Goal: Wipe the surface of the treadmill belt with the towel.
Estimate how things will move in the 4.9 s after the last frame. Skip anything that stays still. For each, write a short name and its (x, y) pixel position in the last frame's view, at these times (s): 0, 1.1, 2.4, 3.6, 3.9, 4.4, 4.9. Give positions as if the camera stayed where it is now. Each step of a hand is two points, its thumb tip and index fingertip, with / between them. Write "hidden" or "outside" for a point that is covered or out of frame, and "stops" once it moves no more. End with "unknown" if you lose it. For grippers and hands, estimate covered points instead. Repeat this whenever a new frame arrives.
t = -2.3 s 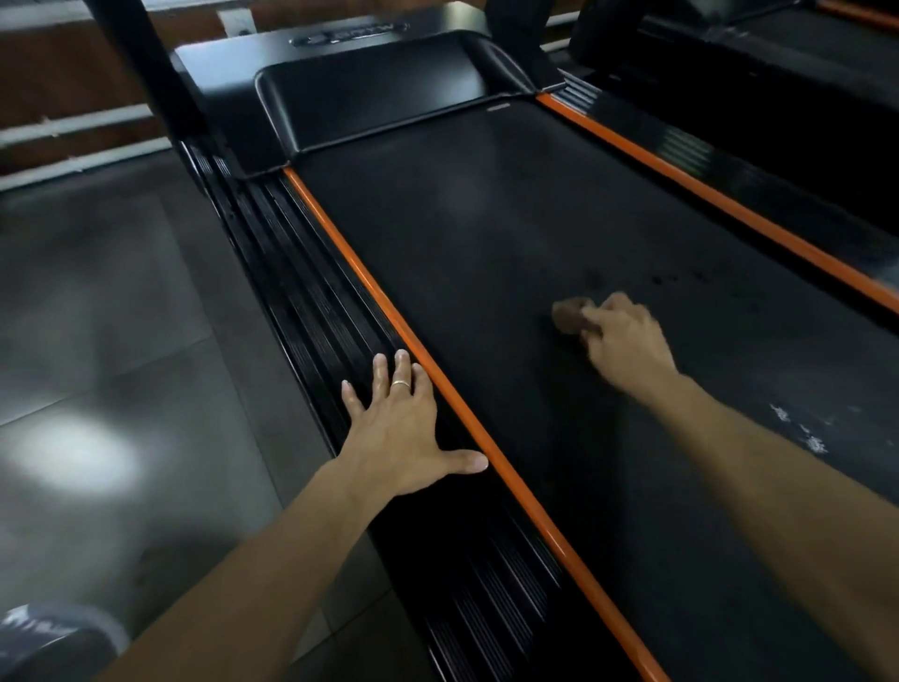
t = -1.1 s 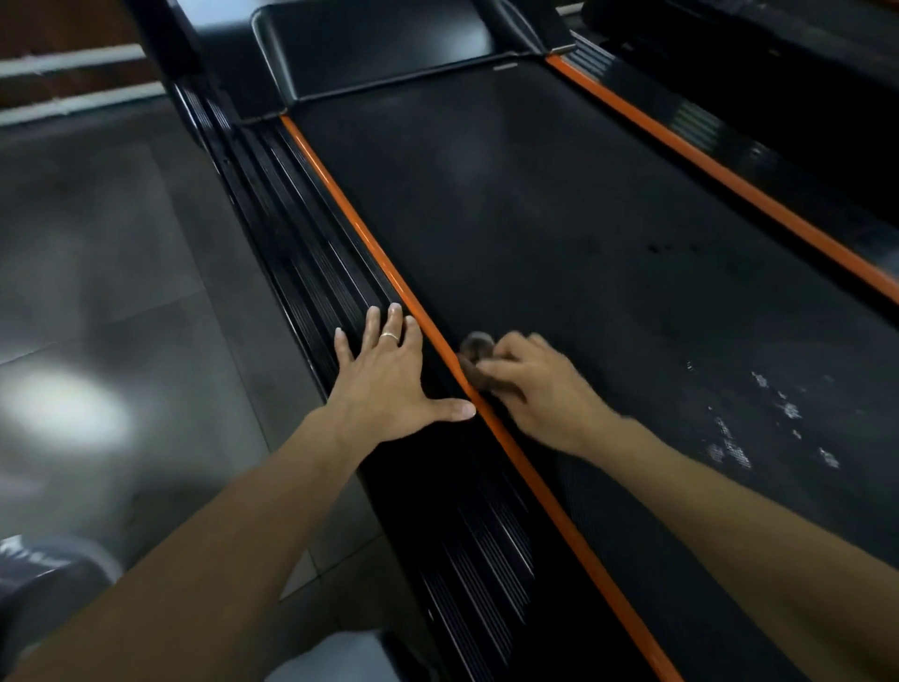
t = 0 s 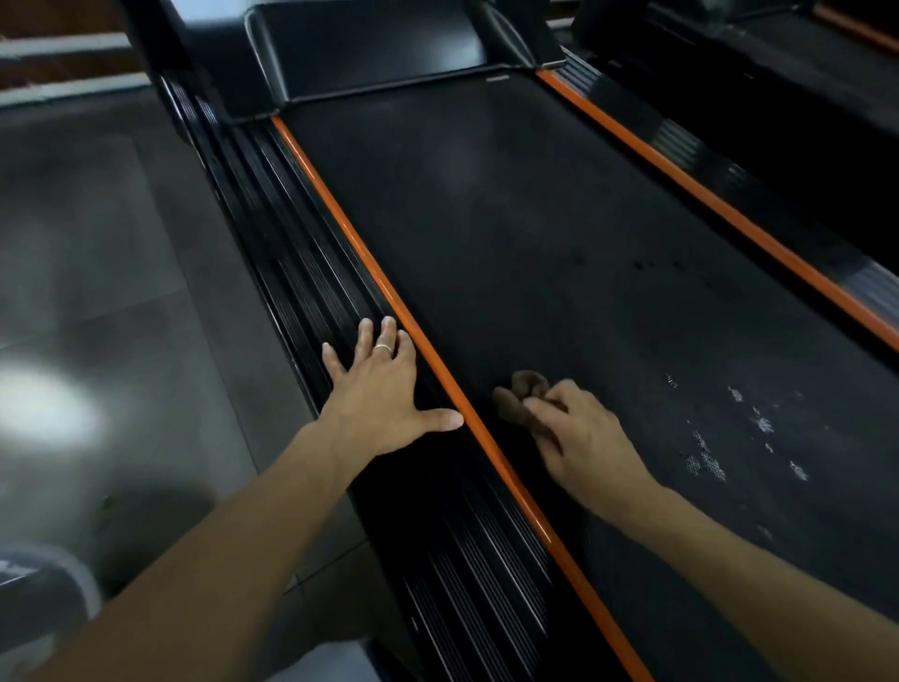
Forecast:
brown towel with white trim: (523, 398) (519, 427) (604, 456) (635, 435) (540, 379) (531, 383) (625, 396)
left hand: (461, 417)/(402, 324) (465, 443)/(408, 351) (504, 492)/(435, 367) (501, 496)/(435, 369) (501, 494)/(435, 368) (504, 488)/(437, 372) (527, 501)/(475, 393)
right hand: (537, 438)/(529, 415) (570, 450)/(523, 436) (658, 476)/(610, 477) (688, 449)/(643, 461) (546, 427)/(510, 392) (539, 427)/(514, 396) (633, 444)/(611, 401)

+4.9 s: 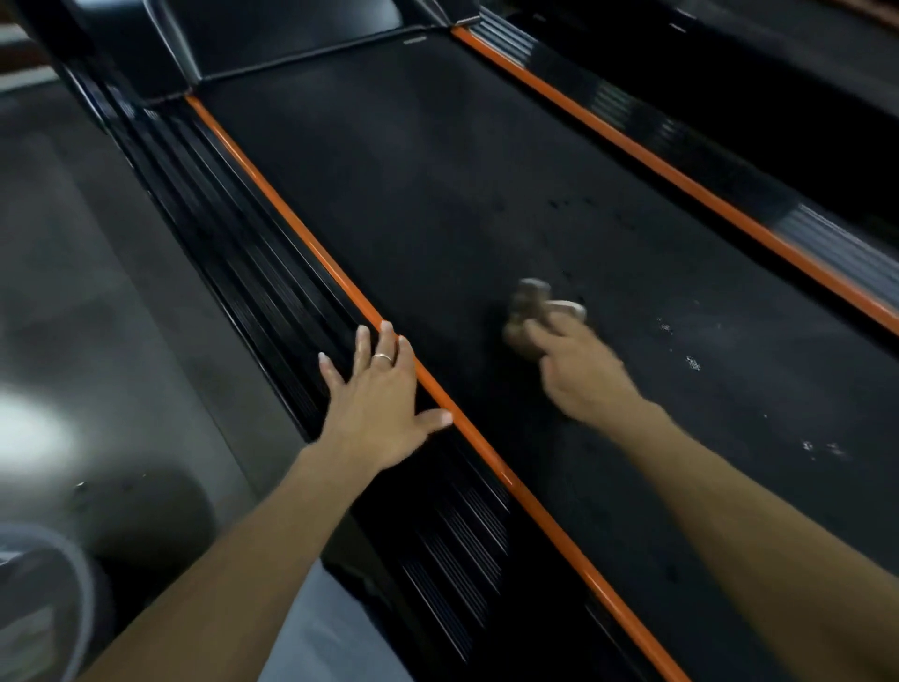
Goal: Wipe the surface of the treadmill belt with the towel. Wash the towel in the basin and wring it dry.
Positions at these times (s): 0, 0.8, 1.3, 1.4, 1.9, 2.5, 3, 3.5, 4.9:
brown towel with white trim: (538, 318) (572, 406) (594, 418) (657, 416) (663, 425) (658, 437) (689, 450) (317, 420) (4, 634)
left hand: (453, 411)/(401, 327) (494, 474)/(423, 375) (486, 480)/(422, 384) (485, 481)/(423, 385) (488, 482)/(427, 382) (478, 480)/(427, 386) (474, 477)/(430, 386) (269, 425)/(250, 358) outside
right hand: (547, 357)/(528, 325) (607, 454)/(565, 419) (637, 474)/(584, 434) (681, 466)/(645, 431) (685, 477)/(649, 427) (673, 488)/(636, 443) (698, 510)/(667, 461) (353, 442)/(317, 351) (11, 632)/(17, 569)

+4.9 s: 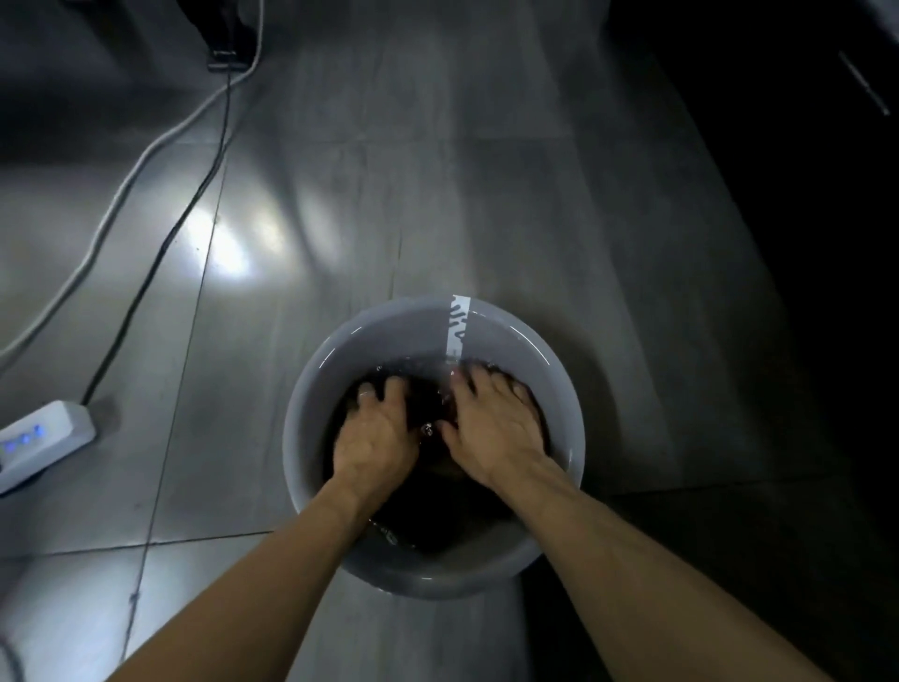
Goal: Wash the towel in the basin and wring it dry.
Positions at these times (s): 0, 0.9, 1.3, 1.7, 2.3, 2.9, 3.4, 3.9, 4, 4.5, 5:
brown towel with white trim: (428, 415) (415, 405) (412, 409) (417, 423) (444, 451) (428, 390) (442, 435) (439, 409) (439, 405) (437, 423) (440, 391)
left hand: (418, 419)/(399, 377) (401, 389)/(400, 393) (388, 386)/(400, 401) (452, 468)/(403, 396) (459, 509)/(478, 463) (470, 455)/(432, 377) (466, 492)/(477, 466) (439, 414)/(441, 381) (441, 442)/(439, 415) (464, 479)/(452, 468) (447, 422)/(441, 412)
right hand: (440, 418)/(454, 361) (425, 386)/(435, 386) (417, 356)/(438, 382) (440, 426)/(426, 407) (497, 436)/(416, 384) (429, 378)/(423, 366) (463, 446)/(417, 377) (451, 446)/(450, 424) (450, 444)/(435, 394) (443, 409)/(418, 379) (464, 430)/(458, 410)

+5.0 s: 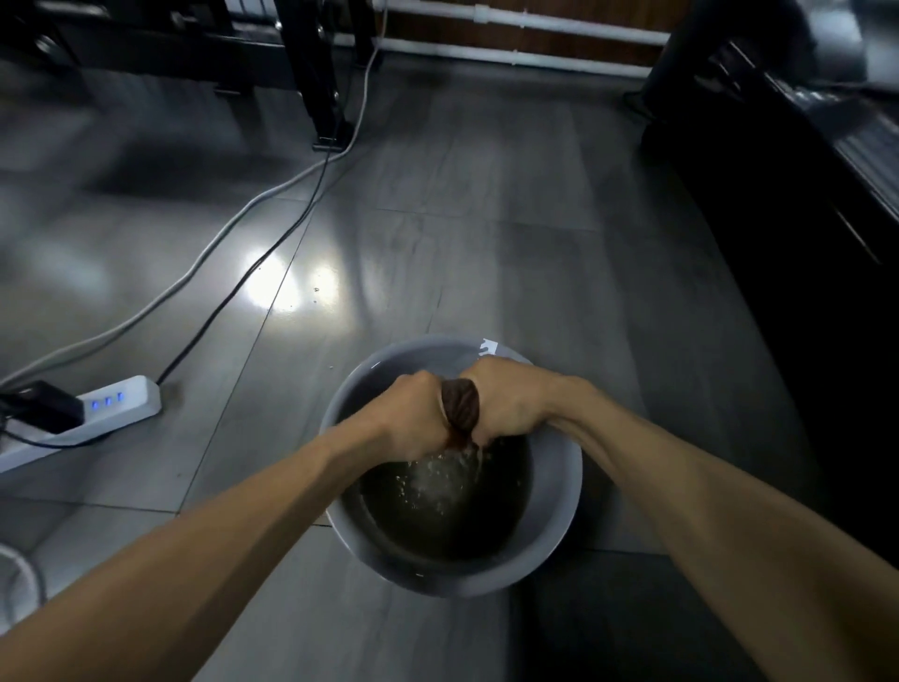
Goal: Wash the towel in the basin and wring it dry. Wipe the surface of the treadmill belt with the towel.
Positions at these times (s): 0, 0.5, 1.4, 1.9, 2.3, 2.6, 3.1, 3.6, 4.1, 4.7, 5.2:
brown towel with white trim: (458, 408) (444, 406) (464, 395) (464, 390) (489, 378) (525, 354) (572, 292) (657, 193) outside outside outside
left hand: (460, 437)/(456, 428) (472, 464)/(441, 444) (440, 406)/(445, 402) (453, 417)/(450, 389) (460, 341)/(452, 353) (497, 334)/(491, 309) (562, 244)/(596, 206) (644, 134)/(624, 143) (850, 92)/(870, 37) outside (887, 109)/(828, 113)
right hand: (474, 445)/(471, 425) (455, 384)/(436, 352) (492, 413)/(490, 411) (486, 425)/(485, 405) (538, 359)/(525, 332) (593, 323)/(571, 296) (676, 149)/(678, 233) (744, 171)/(737, 142) outside outside (898, 123)/(869, 115)

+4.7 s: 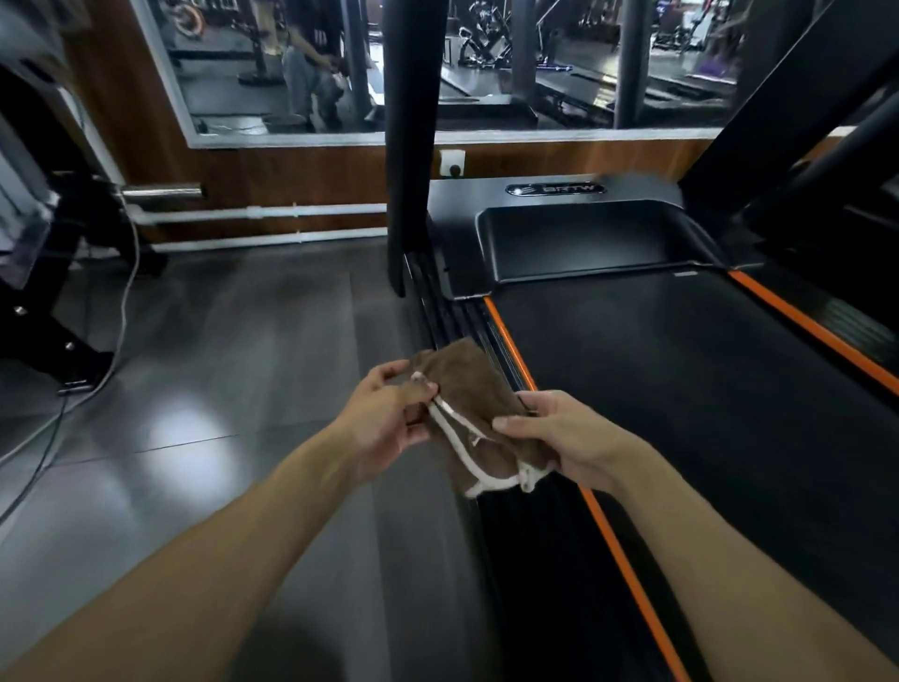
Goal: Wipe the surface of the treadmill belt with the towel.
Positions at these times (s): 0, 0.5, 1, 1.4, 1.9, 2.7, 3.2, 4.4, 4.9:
brown towel with white trim: (479, 416) (477, 361) (461, 305) (465, 310) (511, 428) (537, 471) outside outside outside
left hand: (439, 390)/(427, 370) (448, 365)/(436, 351) (434, 371)/(424, 335) (437, 380)/(424, 344) (450, 444)/(447, 394) (475, 520)/(475, 438) (495, 619)/(525, 518) outside outside
right hand: (491, 432)/(480, 424) (463, 371)/(459, 352) (432, 325)/(432, 303) (442, 322)/(437, 304) (501, 469)/(478, 436) (502, 486)/(485, 455) outside outside unknown

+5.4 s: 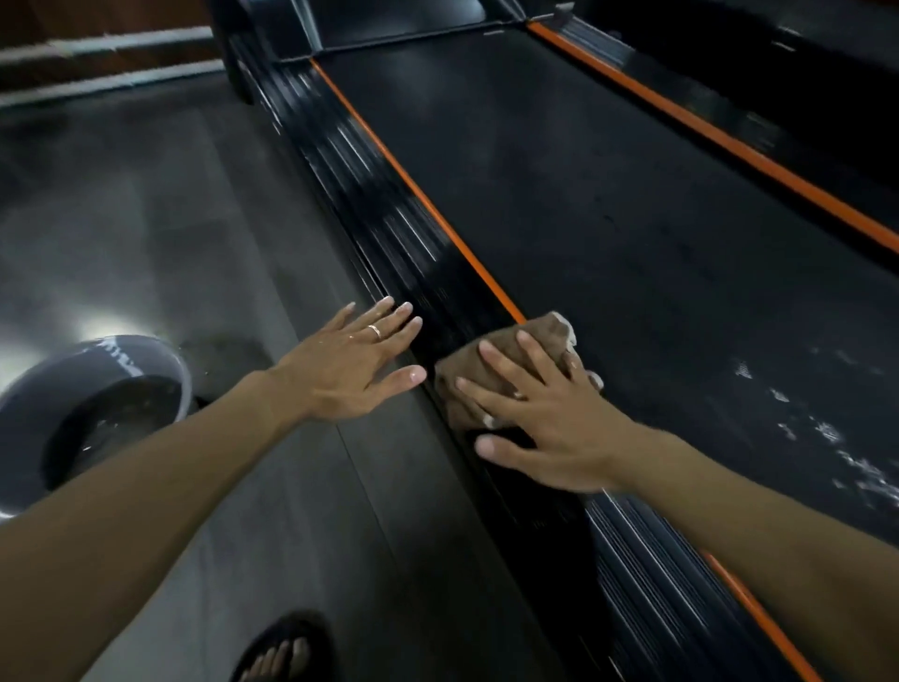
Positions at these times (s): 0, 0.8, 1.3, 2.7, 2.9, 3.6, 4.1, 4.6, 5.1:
brown towel with white trim: (511, 371) (632, 543) (654, 436) (591, 325) (656, 305) (591, 327) (637, 378) (616, 380) (613, 379)
left hand: (421, 370)/(421, 313) (466, 456)/(468, 373) (517, 435)/(523, 358) (557, 397)/(547, 334) (562, 397)/(549, 334) stops
right hand: (480, 444)/(457, 377) (614, 662)/(570, 557) (677, 463)/(659, 430) (593, 333)/(588, 309) (651, 297)/(662, 309) (578, 348)/(568, 314) (628, 387)/(616, 361) (608, 398)/(592, 374) (605, 393)/(590, 372)

